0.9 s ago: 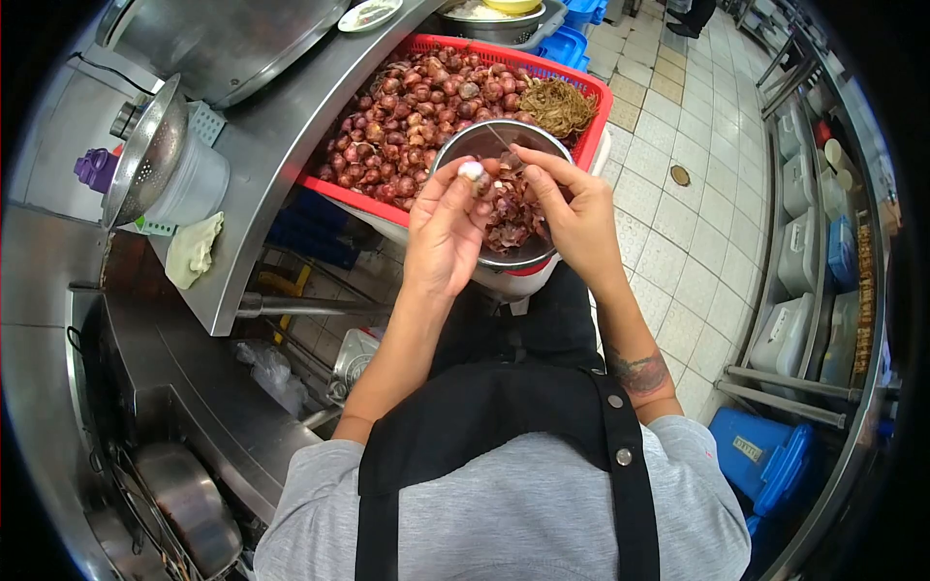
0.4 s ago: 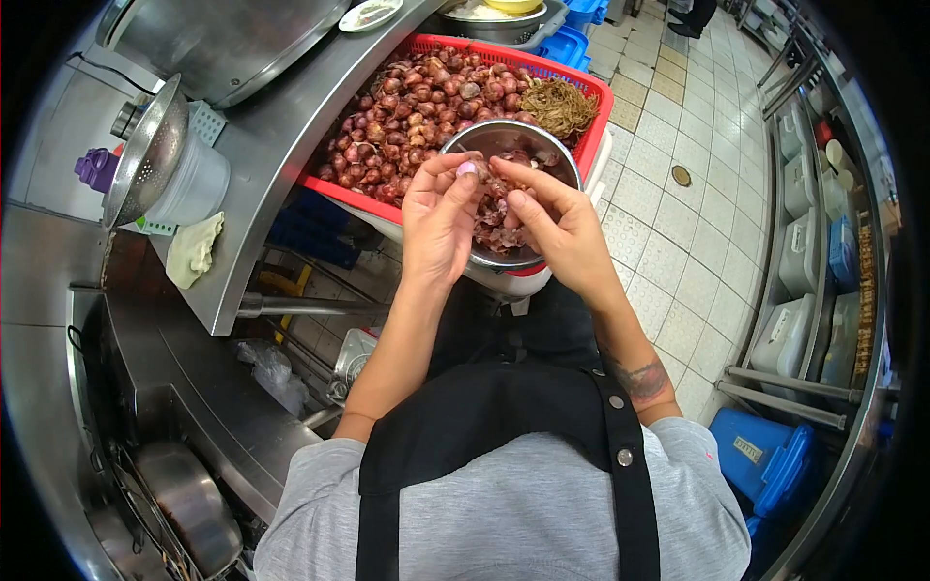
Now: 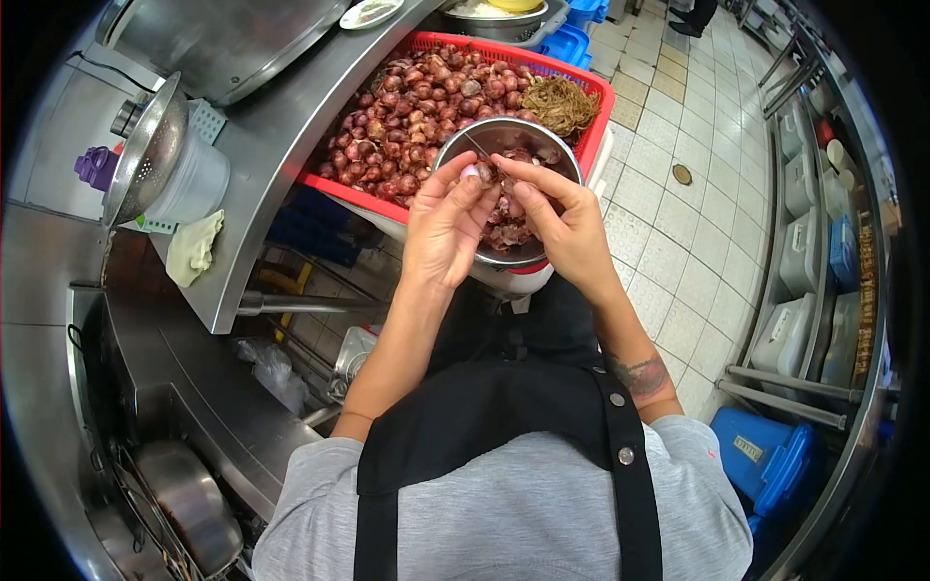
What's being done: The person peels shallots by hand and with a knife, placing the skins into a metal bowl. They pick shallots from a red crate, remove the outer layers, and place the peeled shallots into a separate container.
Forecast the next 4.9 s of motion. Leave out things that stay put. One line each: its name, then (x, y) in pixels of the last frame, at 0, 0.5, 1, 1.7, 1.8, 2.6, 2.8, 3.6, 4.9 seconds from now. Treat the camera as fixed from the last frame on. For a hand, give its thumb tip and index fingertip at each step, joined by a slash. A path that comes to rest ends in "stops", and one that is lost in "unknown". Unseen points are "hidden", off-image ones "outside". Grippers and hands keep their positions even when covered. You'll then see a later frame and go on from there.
green-handled paring knife: (490, 158) (483, 180) (520, 150) (492, 165) (509, 168) (493, 183) (492, 169) (500, 186) (474, 161)
right hand: (515, 195)/(500, 167) (508, 204)/(494, 171) (535, 168)/(518, 150) (519, 189)/(503, 164) (527, 180)/(504, 168) (507, 200)/(496, 162) (515, 191)/(502, 159) (515, 198)/(500, 163) (509, 195)/(497, 166)

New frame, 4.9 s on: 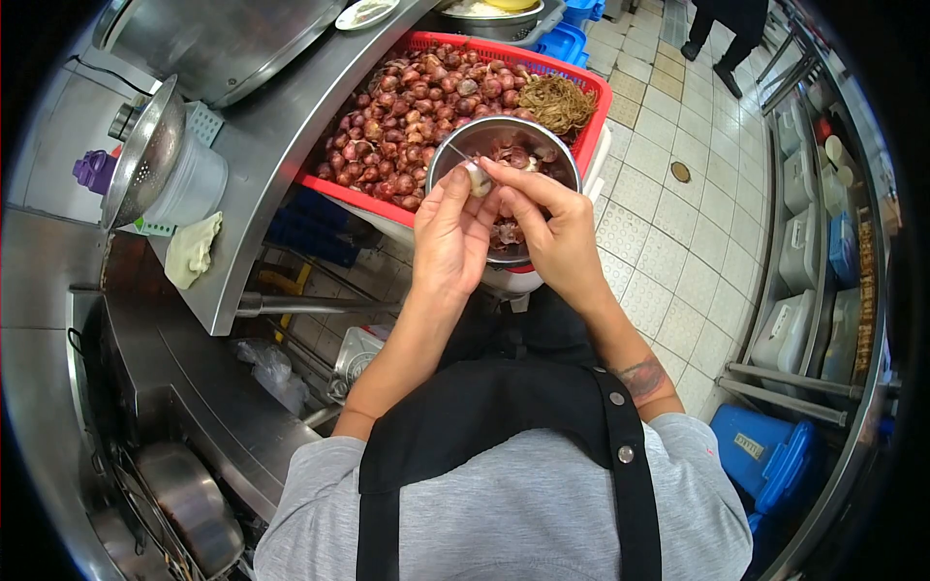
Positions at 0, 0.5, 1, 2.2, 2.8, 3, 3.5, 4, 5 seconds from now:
small partly peeled shallot: (477, 179) (482, 178) (485, 180) (486, 176) (499, 180) (496, 181) (499, 177) (497, 184) (457, 187)
green-handled paring knife: (469, 160) (509, 150) (494, 166) (482, 155) (508, 162) (504, 166) (508, 156) (509, 158) (493, 179)
left hand: (452, 171)/(472, 161) (464, 176)/(473, 160) (466, 178)/(481, 163) (486, 180)/(480, 155) (499, 188)/(490, 156) (500, 185)/(497, 152) (495, 193)/(498, 152) (491, 183)/(497, 160) (482, 180)/(471, 153)
right hand: (505, 193)/(493, 165) (528, 183)/(516, 158) (519, 188)/(501, 167) (519, 198)/(506, 171) (525, 177)/(515, 179) (526, 179)/(515, 183) (528, 170)/(517, 168) (528, 169)/(515, 168) (514, 196)/(501, 162)

